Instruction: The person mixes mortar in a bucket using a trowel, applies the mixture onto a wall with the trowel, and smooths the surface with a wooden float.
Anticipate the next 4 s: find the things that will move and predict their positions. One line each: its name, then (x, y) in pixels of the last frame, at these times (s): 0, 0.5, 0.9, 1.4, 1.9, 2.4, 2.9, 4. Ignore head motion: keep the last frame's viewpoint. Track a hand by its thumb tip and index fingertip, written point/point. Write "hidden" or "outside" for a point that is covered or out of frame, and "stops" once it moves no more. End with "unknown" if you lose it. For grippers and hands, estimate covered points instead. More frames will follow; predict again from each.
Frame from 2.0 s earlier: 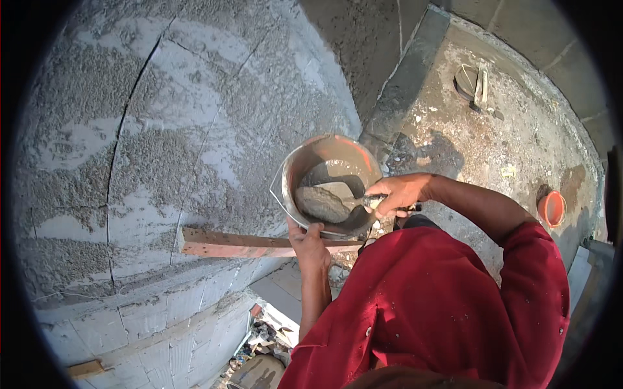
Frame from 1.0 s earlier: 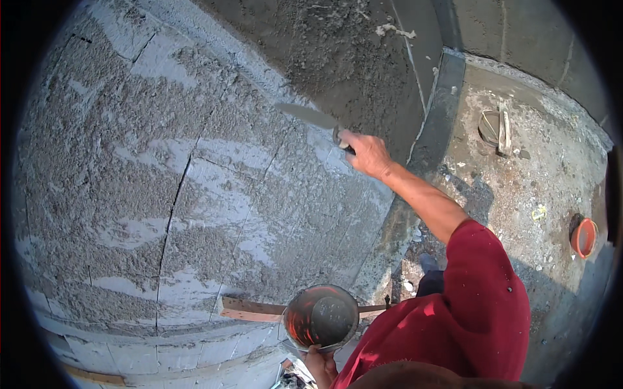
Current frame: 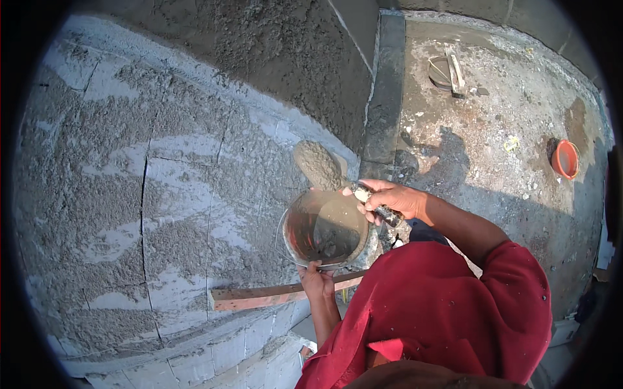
mortar-stained bucket with orange streaks: (325, 228) (321, 283) (314, 272) (320, 216) (324, 214) (322, 261) (317, 273) (321, 220)
metal trowel with black handle: (340, 182) (461, 87) (253, 177) (345, 215) (340, 215) (502, 59) (255, 90) (342, 217)
left hand: (317, 263)/(303, 251) (321, 311)/(306, 303) (319, 303)/(301, 296) (323, 252)/(299, 232) (321, 251)/(303, 238) (315, 290)/(307, 281) (315, 302)/(310, 297) (316, 253)/(301, 242)
right hand: (368, 208)/(349, 195) (413, 91)/(439, 89) (285, 211)/(275, 188) (362, 212)/(349, 201) (369, 226)/(351, 213) (478, 73)/(489, 63) (271, 123)/(270, 100) (362, 239)/(347, 228)

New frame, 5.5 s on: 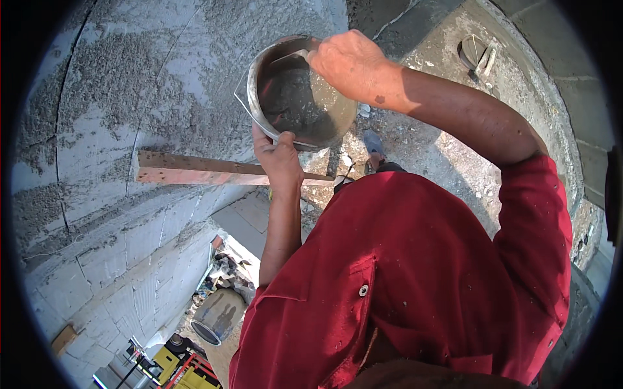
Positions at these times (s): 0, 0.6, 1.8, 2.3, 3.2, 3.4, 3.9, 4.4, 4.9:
mortar-stained bucket with orange streaks: (303, 92) (287, 94) (278, 155) (286, 126) (313, 88) (318, 89) (288, 79) (275, 131) (295, 67)
metal trowel with black handle: (300, 57) (296, 58) (536, 99) outside (326, 111) (325, 116) (512, 29) outside (337, 21)
left hand: (290, 134)/(271, 105) (276, 142)/(258, 114) (264, 187)/(251, 173) (272, 164)/(257, 147) (288, 132)/(275, 103) (293, 126)/(280, 100) (266, 119)/(254, 100) (263, 170)/(246, 156) (283, 112)/(265, 92)
right hand: (333, 81)/(328, 78) (339, 79)/(324, 71) (505, 84)/(517, 91) outside (336, 130)/(331, 123) (335, 136)/(328, 131) (503, 53)/(496, 32) outside (369, 38)/(352, 15)

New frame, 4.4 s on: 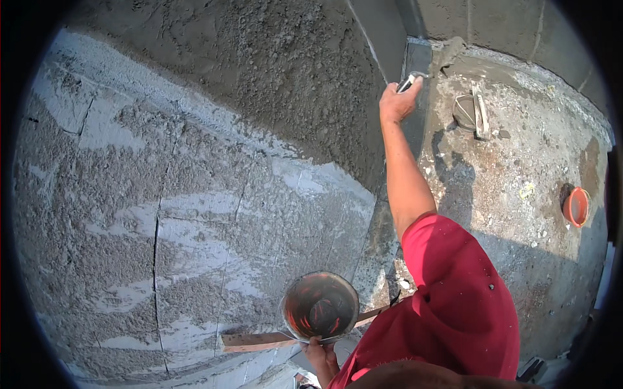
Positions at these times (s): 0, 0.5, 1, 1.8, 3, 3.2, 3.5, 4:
mortar-stained bucket with orange streaks: (320, 307) (310, 273) (300, 293) (326, 279) (304, 316) (305, 308) (303, 300) (294, 313)
metal trowel with black handle: (428, 72) (318, 240) (307, 285) (336, 302) (251, 259) (302, 284) (289, 301) (297, 321)
left hand: (318, 338)/(303, 329) (314, 308)/(298, 296) (308, 320)/(287, 307) (319, 310)/(303, 295) (310, 348)/(292, 339) (312, 341)/(293, 330) (310, 330)/(288, 315) (303, 336)/(283, 322)
right hand: (389, 85)/(412, 80) (345, 245)/(326, 228) (331, 275)/(328, 271) (351, 313)/(347, 308) (288, 281)/(267, 262) (330, 287)/(310, 279) (325, 296)/(323, 292) (320, 312)/(315, 309)

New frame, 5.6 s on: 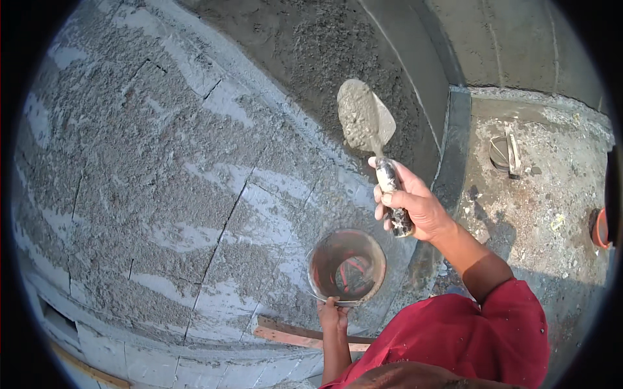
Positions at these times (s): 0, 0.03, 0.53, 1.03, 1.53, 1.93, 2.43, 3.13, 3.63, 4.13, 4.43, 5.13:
mortar-stained bucket with orange streaks: (347, 267) (348, 269) (336, 293) (342, 268) (332, 279) (350, 286) (378, 281) (403, 239) (380, 246) (385, 240) (414, 239) (523, 167)
metal trowel with black handle: (376, 148) (391, 122) (424, 29) (358, 251) (365, 279) (346, 272) (378, 267) (396, 268) (449, 42) (340, 115) (420, 246) (502, 232)
left hand: (337, 299)/(326, 287) (336, 302)/(325, 291) (336, 335)/(326, 327) (350, 308)/(335, 294) (342, 305)/(326, 292) (349, 303)/(333, 287) (354, 296)/(338, 273) (357, 286)/(348, 272) (344, 318)/(335, 314) (355, 328)/(346, 326) (380, 329)/(368, 325) (459, 290)/(443, 285)
right hand: (384, 198)/(373, 164) (391, 176)/(385, 139) (381, 67)/(396, 53) (384, 256)/(375, 254) (389, 278)/(389, 272) (376, 273)/(372, 268) (397, 268)/(400, 265) (399, 277)/(392, 280) (432, 60)/(438, 47) (359, 152)/(349, 133) (435, 263)/(415, 262) (507, 243)/(495, 237)

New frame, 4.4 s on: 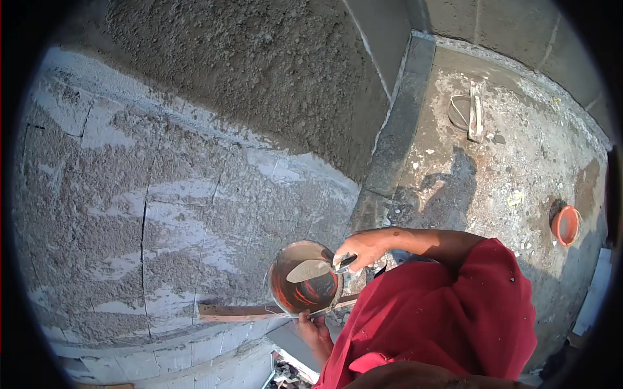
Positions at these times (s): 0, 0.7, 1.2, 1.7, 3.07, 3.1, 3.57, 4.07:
mortar-stained bucket with orange streaks: (306, 279) (418, 244) (444, 142) (452, 142) hidden hidden (455, 144) (455, 144)
metal trowel with black handle: (324, 267) (469, 233) (455, 141) (458, 138) hidden hidden (450, 152) (450, 152)
long wooden plastering float: (475, 113) (475, 113) (475, 113) (474, 111) (215, 16) (195, 16) (188, 51) (185, 84)
left hand: (307, 312)/(298, 305) (382, 289)/(367, 279) (428, 181)/(423, 179) (444, 168)/(440, 168) (147, 185)/(133, 186) (131, 181)/(115, 183) (79, 157)/(50, 166) (73, 158)/(44, 166)
right hand: (351, 269)/(333, 261) (440, 254)/(431, 239) (485, 157)/(487, 154) (476, 131)/(481, 131) (228, 5)/outside (204, 7)/outside (96, 55)/(102, 32) (188, 100)/(194, 79)

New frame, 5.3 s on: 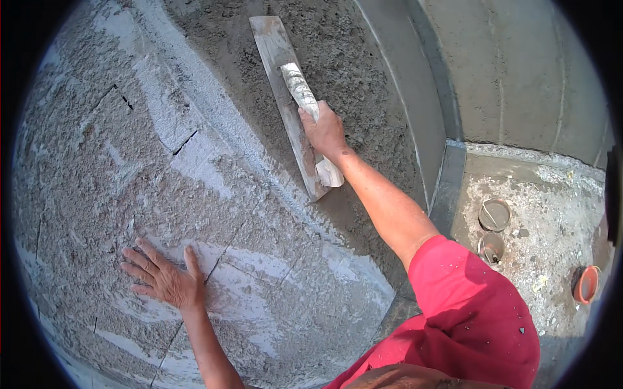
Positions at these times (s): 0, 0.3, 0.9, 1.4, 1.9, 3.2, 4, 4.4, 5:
long wooden plastering float: (295, 109) (249, 101) (321, 73) (339, 56) (351, 54) (269, 121) (355, 205) (357, 166) (380, 183)
left hand: (178, 246)/(139, 238) (184, 281)/(143, 281) (227, 292)/(189, 310) unknown
right hand: (298, 111)/(311, 112) (262, 113)/(277, 102) (322, 80)/(336, 81) (337, 55)/(348, 57) (347, 49)/(355, 53) (254, 91)/(268, 92) (360, 228)/(369, 228) (358, 174)/(368, 175) (382, 178)/(384, 188)

